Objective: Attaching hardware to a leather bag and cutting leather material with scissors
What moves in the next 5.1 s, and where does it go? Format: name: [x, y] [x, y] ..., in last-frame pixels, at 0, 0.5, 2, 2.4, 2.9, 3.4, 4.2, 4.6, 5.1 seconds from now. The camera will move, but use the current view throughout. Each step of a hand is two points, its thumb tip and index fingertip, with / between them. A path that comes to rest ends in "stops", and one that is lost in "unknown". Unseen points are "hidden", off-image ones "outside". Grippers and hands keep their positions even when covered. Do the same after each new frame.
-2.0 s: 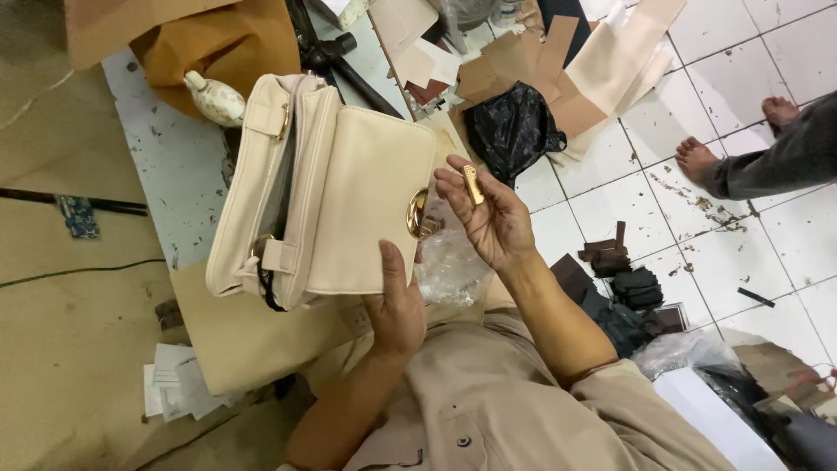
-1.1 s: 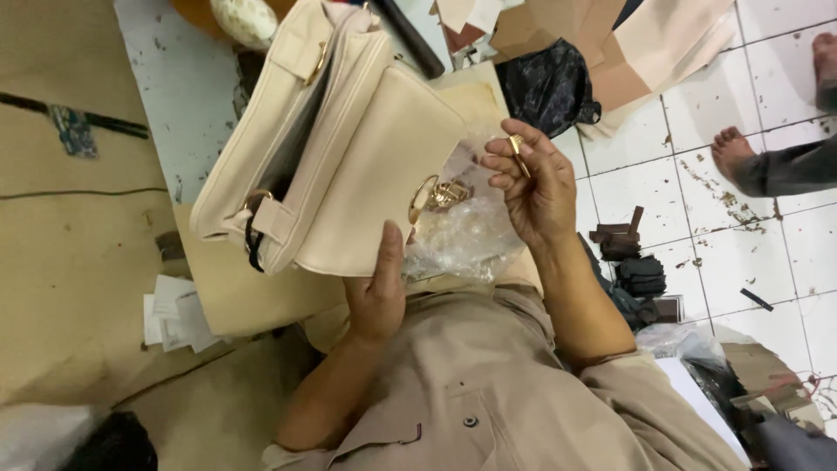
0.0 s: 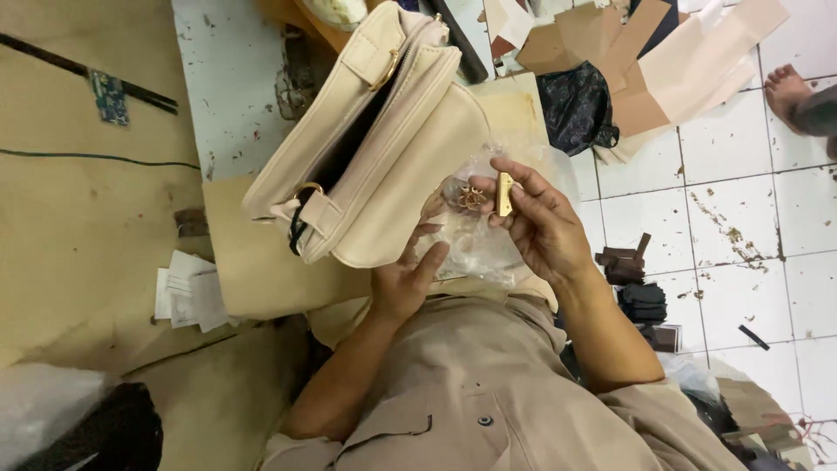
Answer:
cream leather handbag: [366, 144] [382, 146] [390, 157] [352, 141] [349, 151] [365, 167] [365, 155] stops
gold metal clasp: [504, 194] [494, 209] [501, 185] [509, 170] [527, 147] [553, 128] hidden hidden hidden
left hand: [454, 247]/[433, 214] [436, 245]/[444, 241] [413, 253]/[455, 267] [257, 272]/[385, 273] [247, 279]/[369, 292] [270, 302]/[395, 249] [474, 210]/[473, 185] [443, 196]/[463, 176] [454, 200]/[459, 182]
right hand: [513, 190]/[496, 162] [502, 215]/[501, 183] [515, 187]/[510, 158] [524, 176]/[517, 137] [536, 158]/[537, 117] [563, 138]/[564, 106] [506, 212]/[499, 163] [490, 210]/[487, 181] [492, 199]/[499, 189]

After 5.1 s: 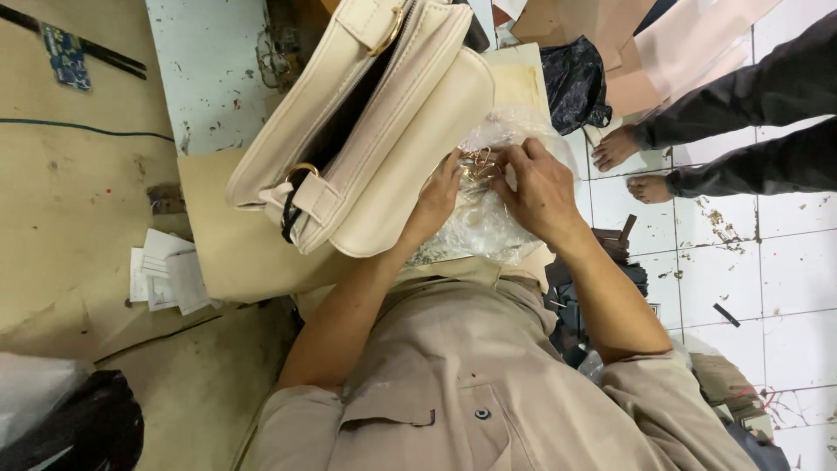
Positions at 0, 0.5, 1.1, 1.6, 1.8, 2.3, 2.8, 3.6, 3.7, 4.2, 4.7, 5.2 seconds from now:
cream leather handbag: [364, 128] [371, 121] [380, 111] [365, 80] [365, 81] [382, 96] [355, 84] [370, 89] [372, 88] [381, 94] [379, 85] [375, 82]
gold metal clasp: hidden [495, 165] [450, 178] [458, 187] [461, 192] [472, 205] [482, 189] [502, 158] [490, 161] [450, 172] [458, 175] hidden
left hand: [452, 179]/[458, 160] [452, 240]/[474, 217] [348, 194]/[287, 169] [240, 109]/[244, 107] [254, 104]/[247, 98] [306, 156]/[292, 145] [349, 190]/[323, 180] [414, 188]/[398, 184] [415, 190]/[401, 183] [427, 203]/[415, 195] [394, 197]/[377, 185] [327, 155]/[301, 137]
right hand: [495, 178]/[503, 168] [494, 177]/[484, 155] [433, 180]/[424, 161] [394, 162]/[407, 149] [389, 162]/[402, 144] [416, 172]/[430, 157] [384, 147]/[390, 145] [447, 132]/[455, 130] [452, 135]/[448, 116] [453, 186]/[452, 141] [443, 173]/[443, 159] [397, 158]/[405, 138]

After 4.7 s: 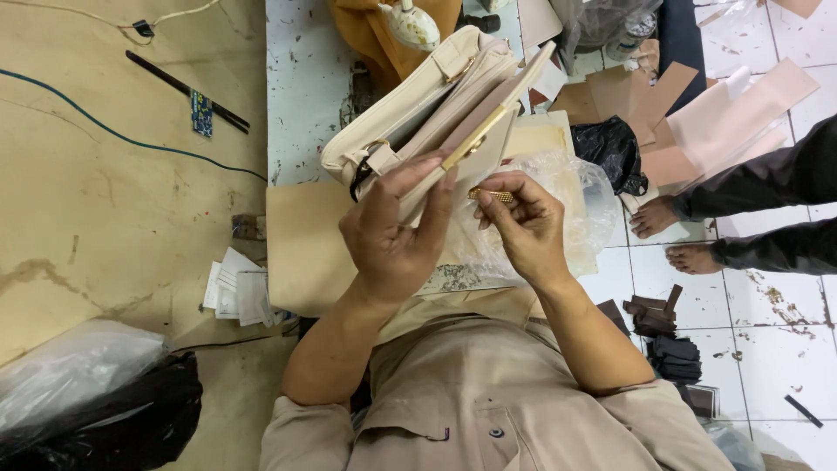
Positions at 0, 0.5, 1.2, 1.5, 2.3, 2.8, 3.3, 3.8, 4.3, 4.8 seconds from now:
gold metal clasp: [494, 196] hidden hidden hidden [493, 177] [494, 155] [505, 158] [517, 172] [495, 182] [476, 161]
left hand: [446, 180]/[435, 167] [403, 147]/[386, 137] [395, 142]/[381, 128] [395, 143]/[382, 126] [397, 148]/[385, 129] [404, 149]/[393, 130] [417, 162]/[407, 143] [446, 189]/[443, 171] [431, 176]/[425, 147] [428, 173]/[422, 148]
right hand: [481, 193]/[483, 183] [445, 179]/[453, 163] [447, 179]/[452, 167] [446, 181]/[452, 173] [493, 187]/[505, 173] [510, 172]/[515, 145] [509, 179]/[508, 145] [523, 188]/[517, 163] [507, 183]/[519, 142] [474, 171]/[490, 122]

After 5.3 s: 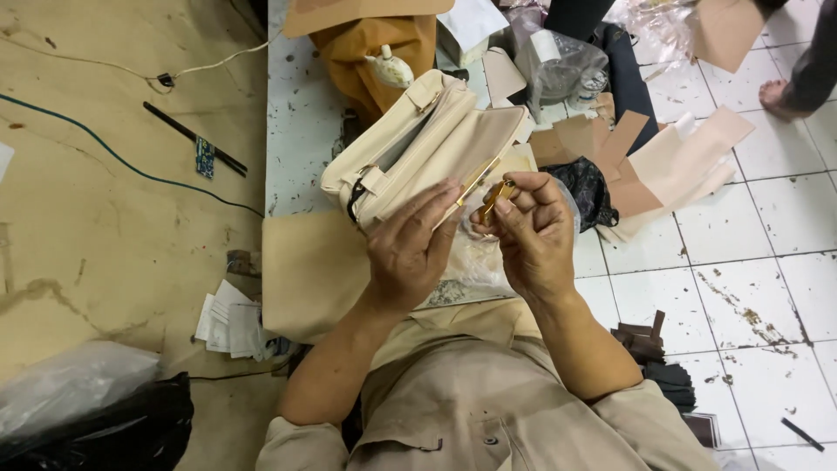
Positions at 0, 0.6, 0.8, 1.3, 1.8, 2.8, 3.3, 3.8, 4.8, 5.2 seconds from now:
cream leather handbag: [418, 154] [431, 158] [427, 156] [428, 154] [428, 157] [403, 165] stops
gold metal clasp: [494, 199] [529, 228] [520, 227] [495, 231] [492, 224] [502, 212] [495, 226] [496, 226] [493, 233] [497, 234]
left hand: [463, 212]/[462, 195] [485, 228]/[490, 218] [482, 227]/[488, 219] [479, 228]/[487, 217] [480, 233]/[486, 220] [461, 252]/[465, 246] [489, 276]/[490, 254] [494, 265]/[486, 249] [481, 236]/[484, 237] [485, 241]/[486, 231]
right hand: [502, 203]/[508, 179] [525, 227]/[512, 198] [517, 233]/[508, 203] [508, 227]/[505, 208] [506, 222]/[506, 208] [505, 216]/[508, 202] [503, 234]/[498, 221] [502, 223]/[497, 213] [506, 229]/[504, 225] [508, 239]/[505, 226]

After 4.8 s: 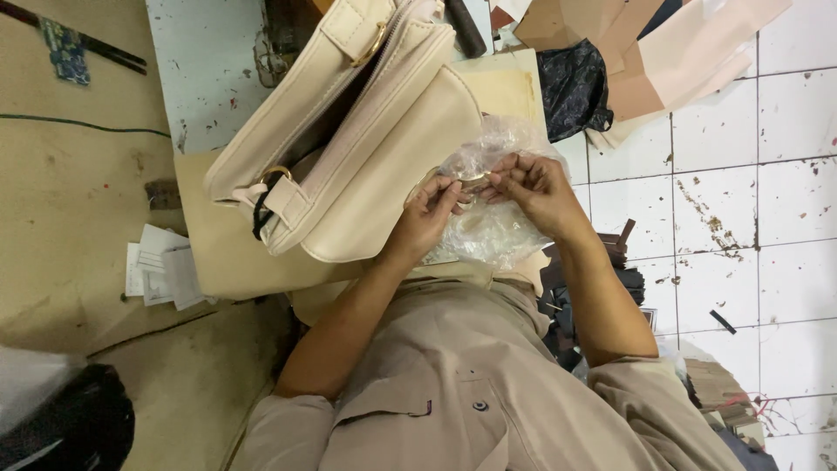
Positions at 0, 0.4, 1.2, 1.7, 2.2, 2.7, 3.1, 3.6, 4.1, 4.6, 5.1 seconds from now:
cream leather handbag: [343, 133] [343, 133] [343, 133] [343, 133] [343, 133] [343, 133] [343, 133] [343, 133] [343, 133] [363, 159] [350, 147]
gold metal clasp: [473, 181] [479, 189] [481, 200] [481, 200] [480, 200] [480, 201] [481, 200] [478, 200] [479, 198] [486, 199] [480, 189]
left hand: [459, 185]/[462, 183] [464, 199]/[466, 182] [466, 212]/[467, 190] [466, 210]/[468, 191] [464, 209]/[468, 191] [464, 209]/[466, 190] [467, 208]/[469, 190] [468, 205]/[465, 190] [437, 209]/[436, 184] [410, 258]/[369, 298] [260, 164]/[249, 121]
right hand: [490, 178]/[488, 171] [492, 195]/[490, 177] [497, 206]/[494, 188] [496, 207]/[495, 189] [494, 206]/[493, 187] [494, 205]/[491, 187] [493, 204]/[491, 185] [488, 206]/[488, 186] [495, 200]/[495, 188] [508, 191]/[501, 183] [506, 175]/[498, 166]

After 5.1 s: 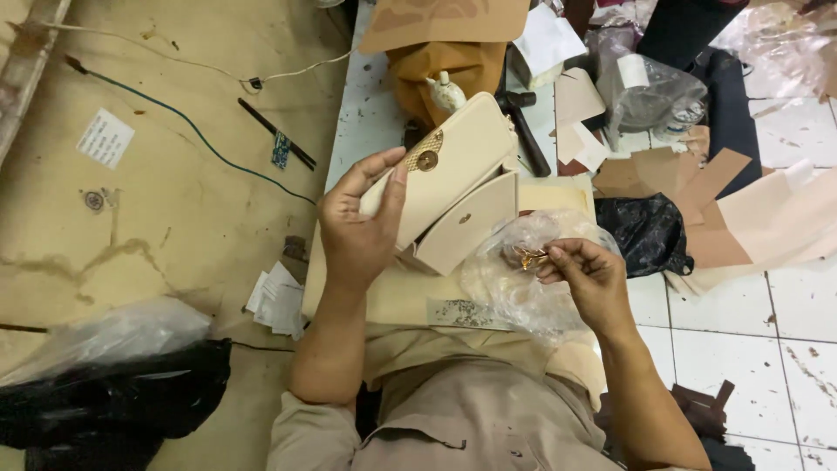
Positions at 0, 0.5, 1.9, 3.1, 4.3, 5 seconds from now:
clear plastic bag of gold hardware: [530, 272] [530, 272] [530, 272] [530, 272] [551, 261] [535, 269]
left hand: [403, 170]/[405, 150] [404, 167]/[405, 143] [401, 174]/[410, 148] [473, 235]/[475, 220] [512, 313]/[500, 241] [529, 279]/[531, 258]
right hand: [552, 250]/[547, 244] [551, 247]/[546, 243] [551, 249]/[549, 243] [560, 257]/[555, 246] [562, 295]/[590, 209] [528, 300]/[538, 228]

